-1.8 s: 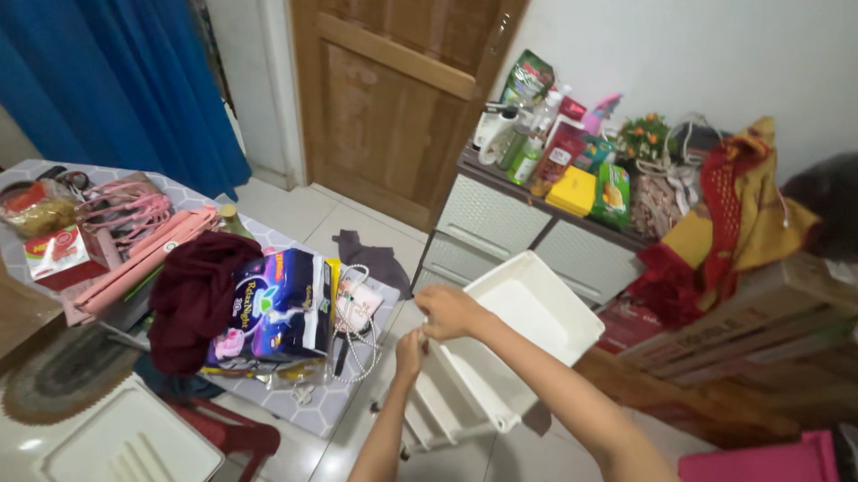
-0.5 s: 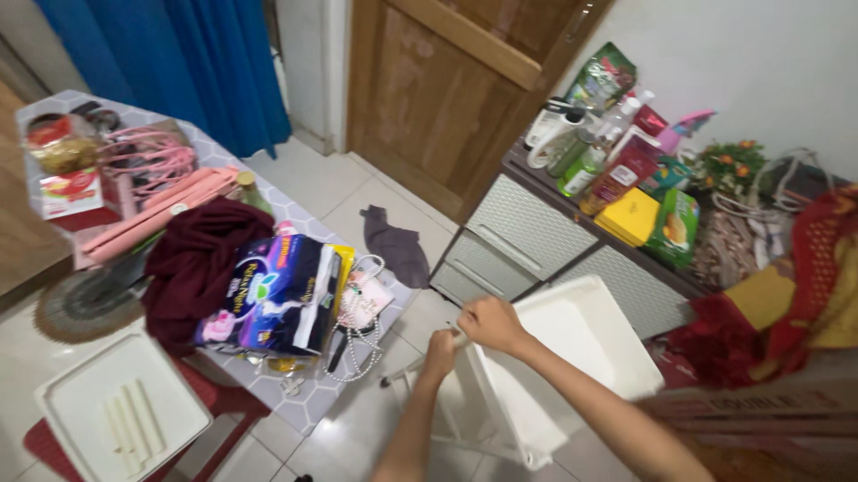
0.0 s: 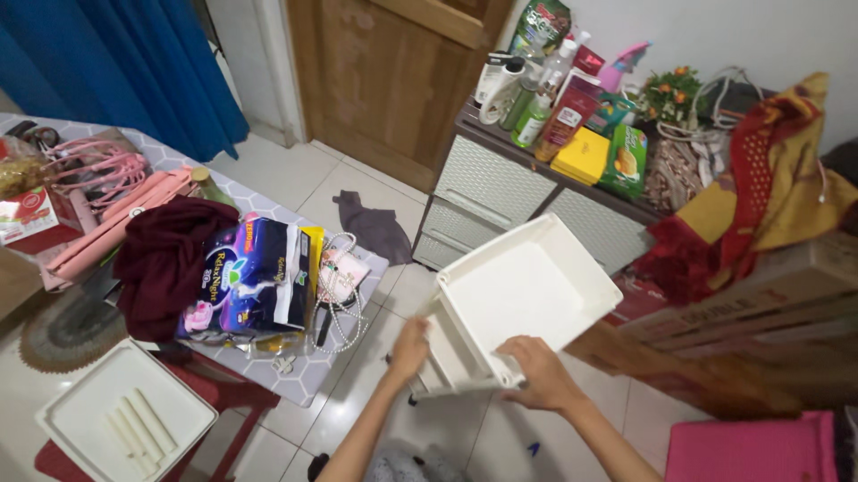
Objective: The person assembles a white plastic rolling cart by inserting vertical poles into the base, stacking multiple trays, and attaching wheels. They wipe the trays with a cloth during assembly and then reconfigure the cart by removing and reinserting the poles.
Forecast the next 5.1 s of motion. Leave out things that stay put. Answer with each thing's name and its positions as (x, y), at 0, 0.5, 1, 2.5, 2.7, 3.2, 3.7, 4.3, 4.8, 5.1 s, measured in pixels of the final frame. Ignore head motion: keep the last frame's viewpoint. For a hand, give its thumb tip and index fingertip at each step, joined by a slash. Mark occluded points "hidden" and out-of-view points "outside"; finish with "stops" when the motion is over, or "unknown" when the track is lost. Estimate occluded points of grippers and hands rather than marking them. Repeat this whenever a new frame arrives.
white plastic tray: (528, 295) (517, 310) (505, 320) (528, 364) (529, 373) (528, 375) (526, 371) (528, 386) (552, 443) (567, 461)
white plastic rolling cart: (453, 359) (456, 388) (453, 398) (436, 420) (419, 413) (419, 399) (410, 381) (424, 309) (448, 329) (468, 336)
left hand: (426, 345)/(426, 326) (447, 358)/(449, 355) (402, 330)/(404, 332) (415, 383)/(427, 359) (409, 357)/(420, 338) (455, 323)/(446, 319) (456, 319)/(449, 312) (470, 301)/(461, 296) (439, 320)/(450, 332) (443, 329)/(453, 341)
right hand: (501, 385)/(501, 348) (452, 365)/(463, 357) (392, 338)/(393, 321) (457, 261)/(474, 263) (445, 276)/(456, 278) (438, 310)/(455, 307) (441, 315)/(459, 313) (476, 320)/(490, 325) (480, 380)/(492, 381) (498, 426)/(504, 417)

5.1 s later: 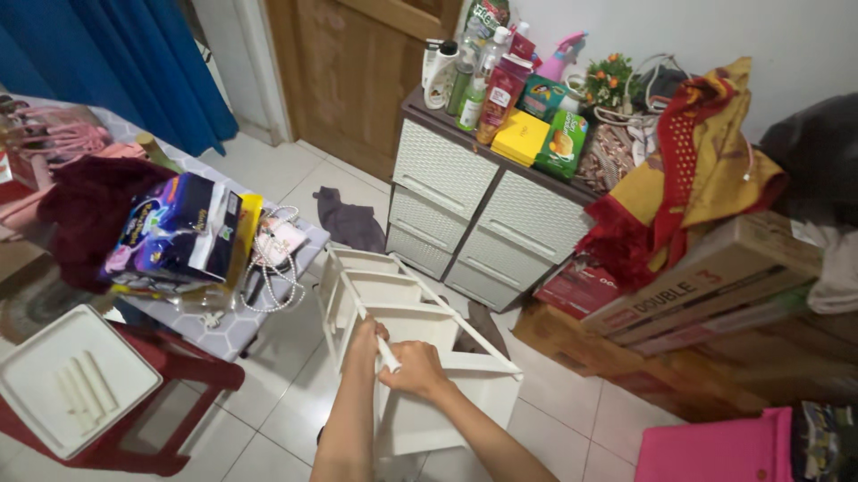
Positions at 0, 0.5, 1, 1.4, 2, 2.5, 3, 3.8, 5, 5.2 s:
white plastic tray: (449, 402) (477, 430) (504, 392) (497, 394) (485, 398) (461, 414) (459, 425) (432, 403) (439, 443) (444, 443)
white plastic rolling cart: (389, 308) (400, 328) (399, 354) (386, 354) (376, 356) (398, 318) (402, 315) (375, 321) (352, 339) (353, 339)
left hand: (365, 302)/(373, 313) (369, 334)/(368, 340) (431, 326)/(410, 307) (474, 301)/(478, 301) (432, 290)/(439, 291) (386, 306)/(391, 319) (381, 314)/(382, 328) (354, 325)/(351, 333) (404, 315)/(408, 315) (410, 324)/(414, 332)
right hand: (386, 371)/(395, 365) (410, 422)/(419, 412) (433, 435)/(440, 420) (423, 474)/(437, 474) (471, 312)/(473, 298) (418, 362)/(401, 339) (414, 390)/(410, 383) (453, 361)/(459, 311) (430, 366)/(426, 358) (415, 370)/(409, 366)

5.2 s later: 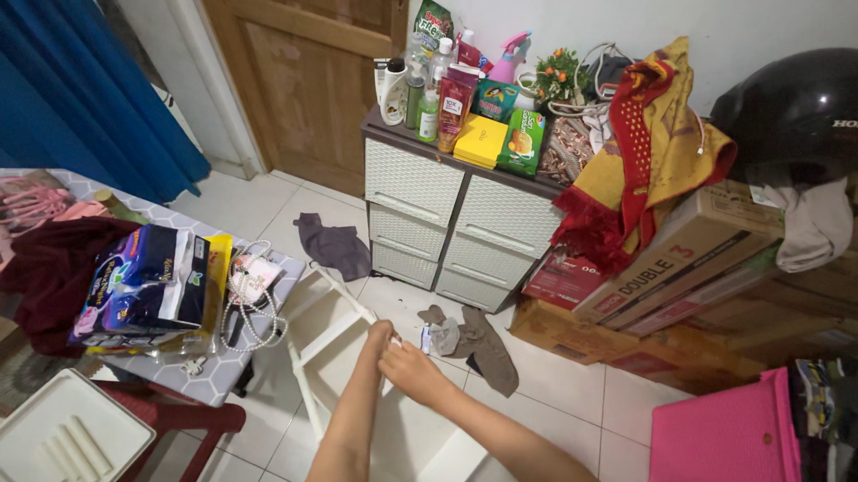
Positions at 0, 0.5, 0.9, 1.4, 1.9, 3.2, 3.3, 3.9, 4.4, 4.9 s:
white plastic tray: (429, 442) (417, 431) (427, 421) (481, 336) (468, 313) (524, 310) (523, 305) (504, 335) (488, 343) (483, 344)
white plastic rolling cart: (339, 348) (347, 336) (347, 337) (409, 397) (411, 417) (462, 373) (463, 369) (461, 405) (479, 429) (463, 426)
left hand: (394, 327)/(401, 334) (409, 334)/(414, 338) (402, 314)/(410, 321) (378, 320)/(389, 310) (389, 357)/(375, 336) (522, 408)/(532, 387) (535, 409)/(540, 390) (556, 432)/(580, 392) (592, 425)/(582, 400) (515, 363)/(523, 335)
right hand: (395, 373)/(388, 369) (411, 393)/(400, 386) (402, 365)/(389, 370) (393, 315)/(400, 307) (437, 382)/(419, 365) (507, 376)/(505, 367) (511, 374)/(508, 368) (514, 402)/(522, 386) (533, 394)/(558, 386) (530, 405)/(544, 391)

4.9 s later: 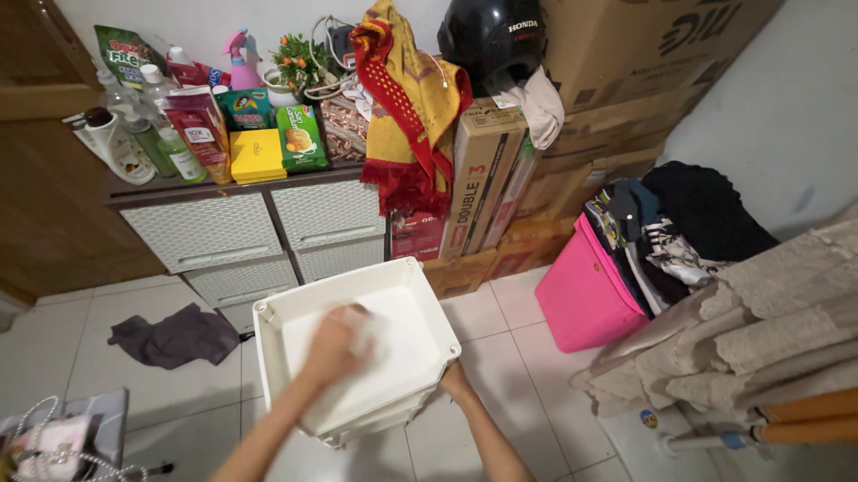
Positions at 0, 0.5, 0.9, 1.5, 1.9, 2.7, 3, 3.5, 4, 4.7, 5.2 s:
white plastic tray: (357, 341) (355, 370) (362, 405) (328, 404) (255, 422) (334, 466) (323, 473) (240, 395) (223, 479) outside outside
white plastic rolling cart: (378, 422) (387, 436) (393, 410) (379, 459) (354, 460) (435, 371) (393, 343) (401, 343) (397, 372) (341, 361) (340, 345)
left hand: (372, 343)/(365, 316) (280, 336)/(270, 333) (274, 414)/(267, 418) (227, 394)/(217, 397) (378, 403)/(368, 356) (395, 428)/(389, 413) (395, 429)/(391, 417) outside (240, 460)/(206, 463) (192, 450)/(165, 469) (202, 479)/outside
right hand: (421, 363)/(428, 344) (423, 352)/(432, 345) (402, 352)/(408, 347) (391, 347)/(394, 347) (364, 374)/(364, 375) (390, 403)/(399, 398) (390, 399)/(397, 392) (429, 299)/(436, 302) (456, 310)/(454, 326) (369, 376)/(389, 347) (270, 463)/(272, 458)

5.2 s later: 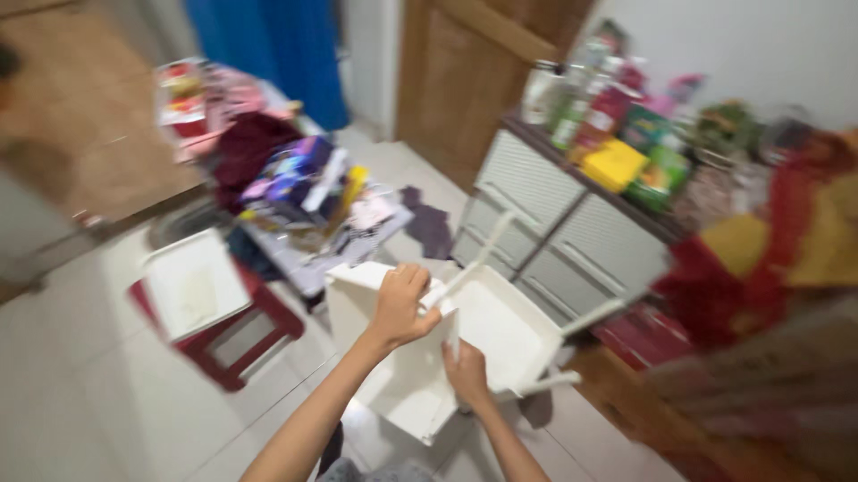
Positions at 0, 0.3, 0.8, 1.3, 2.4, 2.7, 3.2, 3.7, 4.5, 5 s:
white plastic tray: (393, 351) (355, 335) (238, 303) (204, 291) (211, 269) (212, 266) (212, 266) hidden hidden hidden
white plastic rolling cart: (503, 335) (503, 335) (503, 335) (503, 335) (503, 335) (503, 335) (503, 335) (476, 337) (476, 320) (474, 327)
left hand: (434, 308)/(419, 287) (295, 288)/(254, 268) (165, 349)/(165, 339) (154, 313)/(153, 311) (188, 288)/(150, 285) (193, 248)/(180, 233) (378, 264)/(385, 252) (502, 341)/(510, 319) (527, 379)/(522, 364) (513, 380)/(509, 378)
right hand: (442, 343)/(443, 341) (391, 305)/(396, 306) (263, 267)/(271, 276) (230, 294)/(241, 288) (240, 276)/(241, 264) (265, 274)/(264, 269) (468, 331)/(489, 327) (560, 357)/(554, 369) (548, 345)/(529, 358) (527, 348)/(522, 370)

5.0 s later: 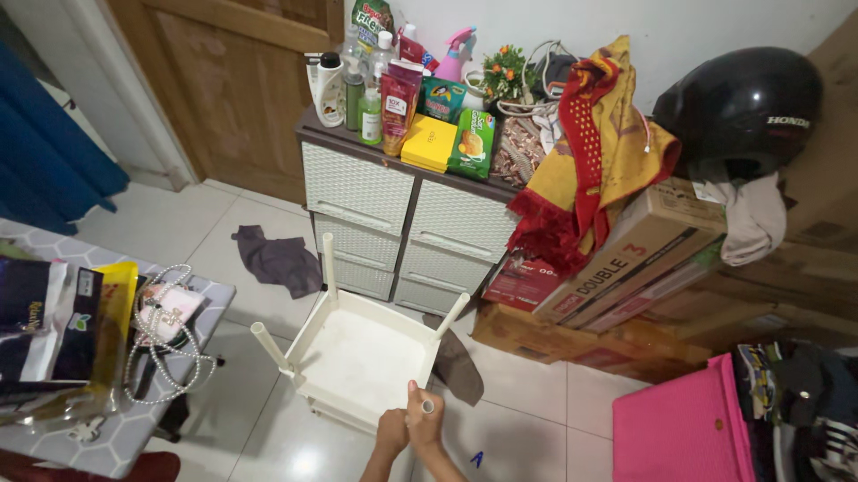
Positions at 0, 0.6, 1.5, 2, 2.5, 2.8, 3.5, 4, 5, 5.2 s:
white plastic rolling cart: (365, 364) (366, 362) (344, 331) (342, 335) (342, 333) (339, 328) (339, 332) (336, 325) (326, 330) (325, 330)
left hand: (418, 417)/(413, 417) (407, 418)/(409, 399) (402, 392)/(390, 388) (399, 394)/(395, 391) (410, 399)/(400, 392) (401, 384)/(393, 386) (405, 402)/(393, 396) (405, 410)/(391, 382) (390, 380)/(392, 385) (392, 380)/(395, 386)
right hand: (413, 385)/(418, 411) (420, 373)/(413, 386) (401, 360)/(400, 372) (406, 359)/(403, 378) (401, 384)/(416, 388) (399, 360)/(401, 375) (400, 393)/(411, 393) (414, 376)/(397, 363) (382, 374)/(388, 371) (376, 379)/(386, 372)

